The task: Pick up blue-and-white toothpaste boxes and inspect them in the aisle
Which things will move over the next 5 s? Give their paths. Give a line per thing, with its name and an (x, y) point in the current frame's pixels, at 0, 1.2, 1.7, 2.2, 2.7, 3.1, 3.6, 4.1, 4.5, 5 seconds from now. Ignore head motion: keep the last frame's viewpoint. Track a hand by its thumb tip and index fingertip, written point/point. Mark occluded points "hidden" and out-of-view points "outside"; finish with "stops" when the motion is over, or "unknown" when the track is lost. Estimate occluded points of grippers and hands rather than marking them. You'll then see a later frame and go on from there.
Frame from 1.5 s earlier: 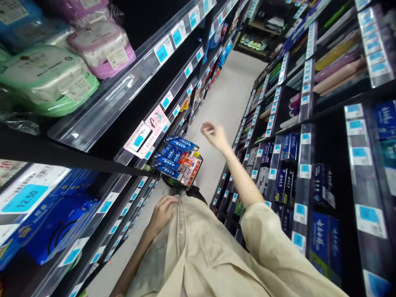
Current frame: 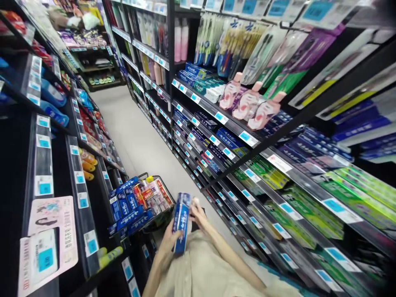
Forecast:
blue-and-white toothpaste box: (181, 224) (214, 218) (217, 212) (213, 212) (204, 216) (189, 218) (184, 216) (190, 165) (198, 150) (192, 137)
left hand: (182, 228)/(181, 217) (190, 210)/(189, 205) (184, 210)/(183, 194) (184, 212)/(181, 196) (177, 209)/(173, 205) (165, 222)/(158, 208) (161, 213)/(160, 202) (173, 168)/(166, 161) (188, 147)/(180, 145) (179, 132)/(177, 133)
right hand: (190, 206)/(188, 202) (241, 210)/(229, 209) (253, 203)/(235, 200) (248, 203)/(232, 200) (231, 208)/(224, 202) (208, 217)/(210, 206) (201, 224)/(199, 207) (206, 168)/(203, 159) (213, 147)/(208, 152) (203, 136)/(201, 140)

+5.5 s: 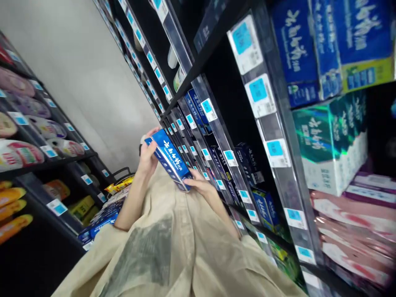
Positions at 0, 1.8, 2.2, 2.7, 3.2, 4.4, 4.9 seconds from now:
blue-and-white toothpaste box: (170, 159) (238, 100) hidden hidden hidden hidden hidden
blue-and-white toothpaste box: hidden hidden hidden hidden hidden (131, 286) (135, 278)
left hand: (155, 142)/(157, 131) (131, 115)/(139, 118) (128, 106)/(138, 111) (167, 86)/(169, 99) (203, 107)/(196, 112) (162, 198)/(159, 185) (154, 191)/(150, 184)
right hand: (183, 182)/(179, 173) (236, 116)/(250, 118) (246, 105)/(239, 114) unknown

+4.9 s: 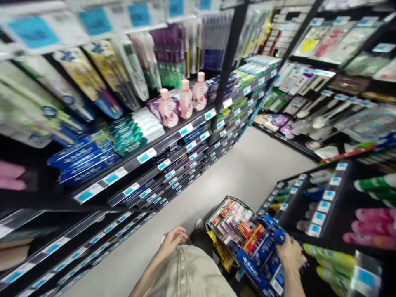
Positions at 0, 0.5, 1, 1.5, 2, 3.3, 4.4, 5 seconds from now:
blue-and-white toothpaste box: (278, 235) (196, 211) (85, 242) (96, 235) (128, 232) (190, 223) (168, 208) (154, 223)
left hand: (185, 232)/(187, 234) (125, 251)/(132, 235) (38, 267)/(60, 244) (22, 255)/(58, 224) (50, 246)/(83, 214) (163, 252)/(168, 271) (157, 223)/(157, 224) (165, 248)/(159, 225)
right hand: (276, 239)/(282, 237) (193, 213)/(208, 207) (104, 231)/(117, 215) (138, 221)/(149, 195) (176, 228)/(174, 193) (228, 208)/(201, 184) (196, 191)/(188, 181) (150, 270)/(165, 234)

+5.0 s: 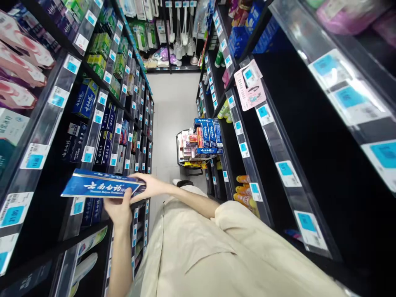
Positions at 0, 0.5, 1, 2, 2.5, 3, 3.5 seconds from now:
blue-and-white toothpaste box: (104, 186) (156, 210) (163, 223) (154, 214) (169, 201) (173, 189) (120, 190)
left hand: (133, 188)/(118, 185) (132, 216)/(128, 200) (124, 233)/(132, 213) (127, 218)/(133, 216) (148, 206)/(153, 210) (153, 200)/(158, 199) (88, 203)/(100, 198)
right hand: (131, 206)/(126, 183) (176, 211)/(180, 198) (195, 209)/(190, 201) (170, 201)/(170, 199) (178, 186)/(180, 190) (178, 175)/(180, 179) (132, 167)/(134, 173)

